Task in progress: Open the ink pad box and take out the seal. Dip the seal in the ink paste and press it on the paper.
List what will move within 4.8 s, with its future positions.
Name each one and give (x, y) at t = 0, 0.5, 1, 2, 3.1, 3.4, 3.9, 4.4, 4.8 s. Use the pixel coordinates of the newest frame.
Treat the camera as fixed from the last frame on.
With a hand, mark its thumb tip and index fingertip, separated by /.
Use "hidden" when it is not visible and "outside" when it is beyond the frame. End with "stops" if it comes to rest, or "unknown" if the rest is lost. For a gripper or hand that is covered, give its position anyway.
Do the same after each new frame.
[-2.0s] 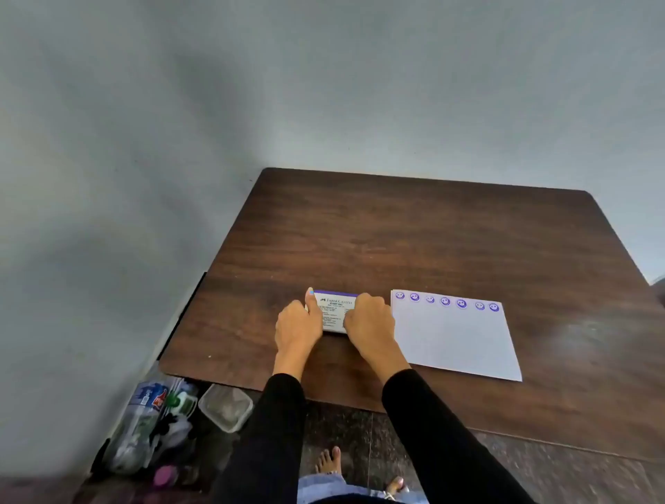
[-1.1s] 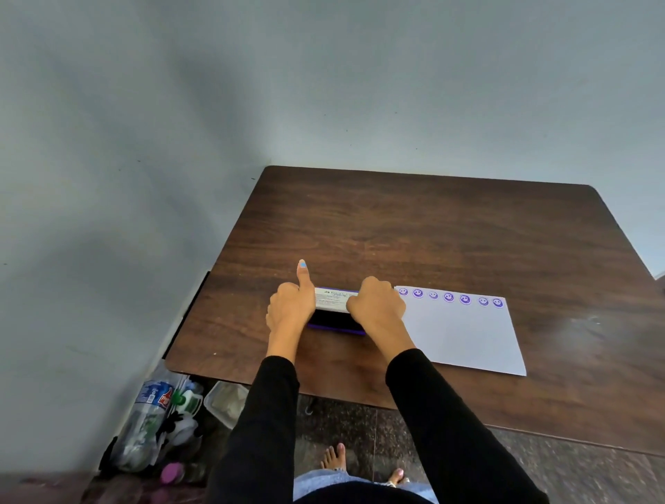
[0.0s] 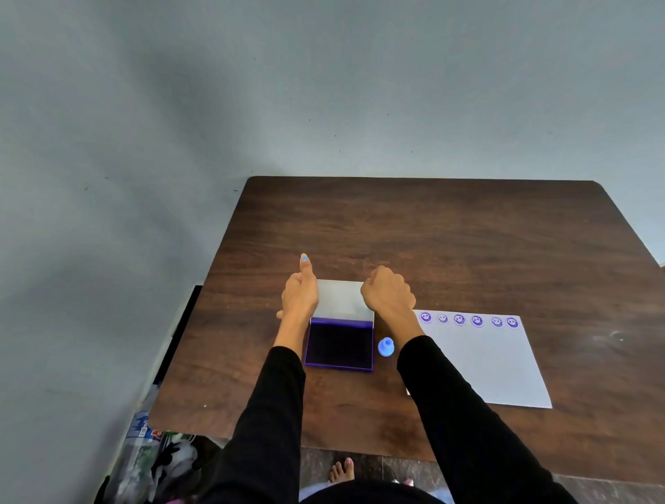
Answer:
small blue seal stamp: (387, 346) (387, 346) (387, 346) (387, 331) (394, 331) (396, 333) (409, 301) (419, 299) (392, 310)
round blue stamp cap: hidden hidden hidden (390, 351) (397, 352) (400, 352) (397, 358) (402, 373) (402, 373)
left hand: (302, 257)/(316, 283) (329, 282)/(331, 289) (358, 344)/(352, 317) (392, 336)/(376, 323) (395, 340)/(379, 326) (397, 345)/(382, 330) (396, 355)/(387, 335) (373, 351)/(335, 317) (378, 369)/(299, 333)
right hand: (372, 282)/(374, 282) (380, 301)/(382, 288) (387, 352)/(383, 340) (388, 323)/(392, 322) (395, 336)/(391, 322) (401, 337)/(392, 322) (417, 303)/(405, 293) (420, 294)/(413, 293) (397, 301)/(393, 300)

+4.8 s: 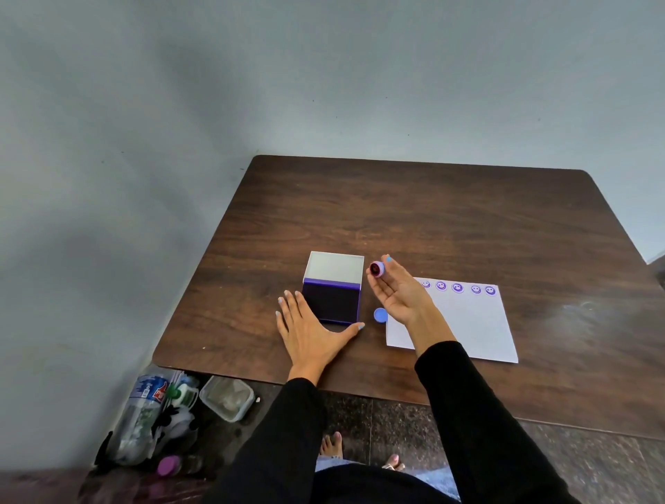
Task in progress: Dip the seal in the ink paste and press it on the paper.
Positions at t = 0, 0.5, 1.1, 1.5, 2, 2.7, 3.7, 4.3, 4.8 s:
small blue seal stamp: (377, 269) (339, 288) (327, 304) (327, 305) (327, 304) (421, 270) (417, 286) (401, 291) (397, 290)
left hand: (362, 321)/(293, 290) (359, 324)/(293, 292) (345, 322)/(294, 294) (343, 322)/(295, 293) (343, 321)/(295, 292) (387, 339)/(377, 312) (395, 325)/(389, 278) (391, 319)/(390, 280) (390, 318)/(390, 283)
right hand: (381, 260)/(378, 260) (340, 285)/(342, 273) (326, 303)/(328, 291) (322, 305)/(327, 296) (323, 305)/(326, 295) (421, 267)/(430, 263) (418, 283)/(426, 281) (395, 291)/(405, 283) (393, 291)/(402, 285)

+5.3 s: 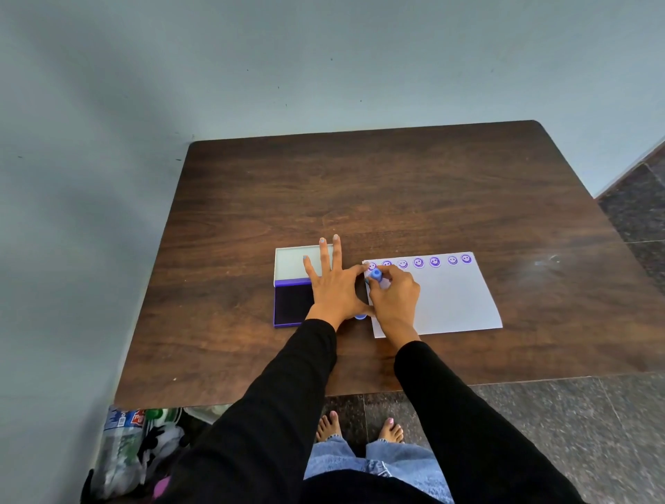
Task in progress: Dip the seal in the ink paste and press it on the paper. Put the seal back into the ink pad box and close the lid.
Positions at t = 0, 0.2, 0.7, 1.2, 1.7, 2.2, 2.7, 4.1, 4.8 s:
small blue seal stamp: (376, 274) (375, 274) (419, 240) (406, 234) (391, 234) (348, 246) (351, 245) (342, 250) (345, 269)
round blue stamp cap: (361, 317) (361, 317) (361, 317) (361, 317) (362, 278) (340, 265) (346, 266) (337, 259) (347, 281)
left hand: (375, 307)/(366, 268) (376, 308)/(365, 267) (384, 309)/(365, 258) (362, 313)/(353, 292) (363, 270)/(353, 277) (341, 258)/(342, 268) (346, 262)/(343, 258) (340, 259)/(328, 246) (328, 276)/(320, 261)
right hand: (369, 275)/(380, 268) (369, 275)/(379, 268) (413, 231)/(422, 235) (401, 227)/(408, 230) (384, 229)/(389, 230) (341, 244)/(344, 240) (345, 244)/(348, 240) (349, 246)/(340, 241) (345, 265)/(344, 259)

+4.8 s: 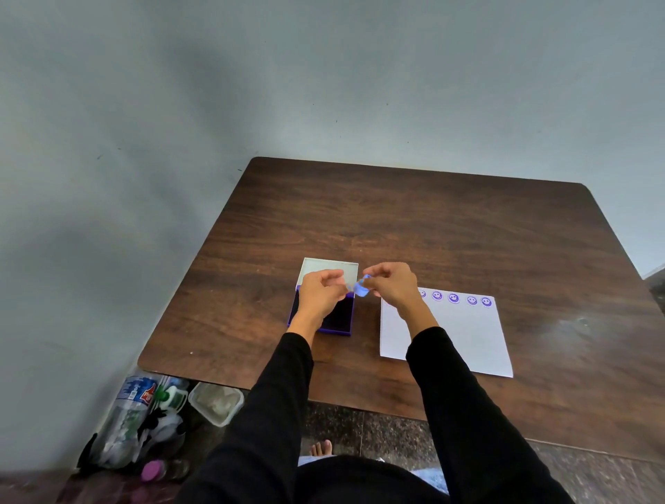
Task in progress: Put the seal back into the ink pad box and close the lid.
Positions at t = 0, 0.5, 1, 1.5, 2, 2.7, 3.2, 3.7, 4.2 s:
purple ink pad box with white hinged lid: (326, 295) (326, 295) (314, 282) (311, 279) (311, 296) (316, 312) (319, 311) (323, 311) (328, 311)
small blue seal stamp: (363, 286) (371, 298) (369, 300) (369, 300) (369, 300) hidden hidden (371, 298) (365, 310)
left hand: (345, 290)/(342, 275) (319, 267)/(318, 262) (299, 243)/(298, 260) (292, 232)/(298, 258) (279, 232)/(287, 265) (287, 266)/(281, 292) (294, 272)/(288, 298) (299, 271)/(291, 299) (316, 268)/(305, 284)
right hand: (364, 282)/(364, 277) (370, 301)/(370, 287) (354, 265)/(358, 260) (352, 254)/(360, 252) (356, 263)/(354, 273) (349, 320)/(352, 314) (345, 325)/(349, 316) (378, 294)/(376, 279) (372, 309)/(360, 301)

